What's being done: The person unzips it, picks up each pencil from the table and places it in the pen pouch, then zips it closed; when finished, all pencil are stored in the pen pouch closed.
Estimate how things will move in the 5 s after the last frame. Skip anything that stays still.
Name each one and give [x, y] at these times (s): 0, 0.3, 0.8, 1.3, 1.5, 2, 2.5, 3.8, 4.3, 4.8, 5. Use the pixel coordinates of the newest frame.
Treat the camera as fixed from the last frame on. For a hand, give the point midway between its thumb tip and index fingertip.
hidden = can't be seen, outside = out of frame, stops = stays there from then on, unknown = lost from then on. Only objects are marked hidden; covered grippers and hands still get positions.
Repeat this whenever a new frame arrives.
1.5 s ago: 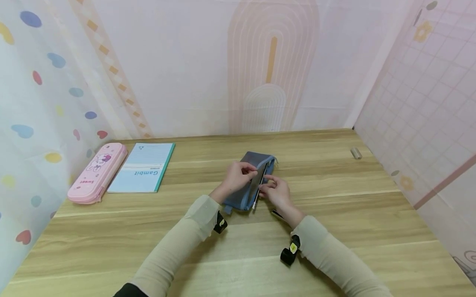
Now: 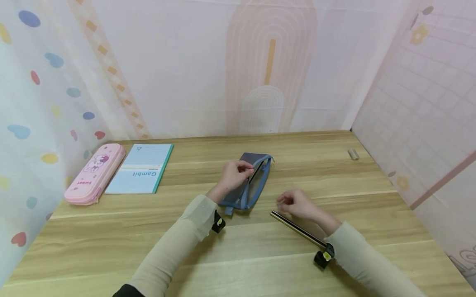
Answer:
black pencil: [300, 229] [300, 229] [302, 233] [300, 231] [301, 231] [291, 198] [273, 187] [262, 183] [261, 183] hidden hidden
left hand: [242, 170] [239, 167] [238, 163] [238, 161] [238, 160] [238, 161] [241, 163] [244, 166] stops
right hand: [266, 204] [285, 222] [290, 235] [287, 232] [287, 228] [277, 194] [261, 179] [251, 178] [251, 177] [248, 181] [247, 183]

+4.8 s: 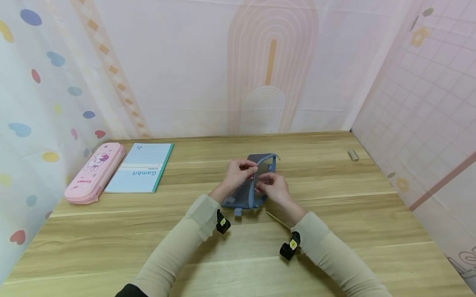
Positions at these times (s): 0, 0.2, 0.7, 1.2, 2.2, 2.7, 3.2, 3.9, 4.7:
gold pencil: [281, 224] [281, 224] [281, 224] [296, 234] [296, 224] [288, 203] [279, 199] [270, 191] [261, 176]
right hand: [247, 181] [247, 183] [258, 190] [281, 232] [287, 225] [279, 205] [269, 197] [259, 189] [248, 179]

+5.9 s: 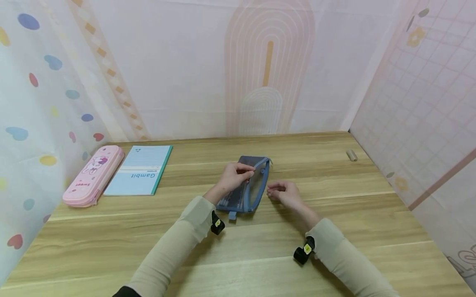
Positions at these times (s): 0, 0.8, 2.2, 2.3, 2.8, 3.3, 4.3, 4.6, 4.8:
blue mesh pen pouch: [247, 186] [247, 191] [246, 195] [247, 195] [253, 187] [252, 181] [262, 178] [244, 177] [243, 177]
left hand: [243, 170] [243, 180] [210, 210] [209, 213] [207, 187] [206, 176] [232, 163] [274, 179] [278, 181]
right hand: [258, 188] [279, 183] [270, 182] [271, 182] [275, 175] [276, 170] [280, 170] [273, 171] [272, 173]

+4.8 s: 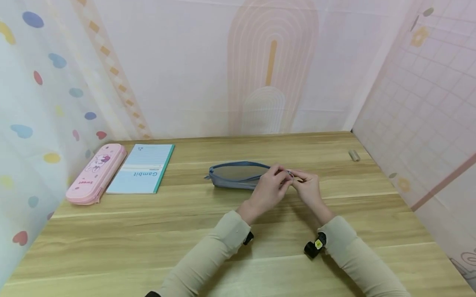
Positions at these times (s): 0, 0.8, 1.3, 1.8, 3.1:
blue mesh pen pouch: [245, 177] [245, 178] [242, 177] [257, 176] [255, 174]
left hand: [280, 180] [275, 168] [265, 166] [240, 161] [205, 172]

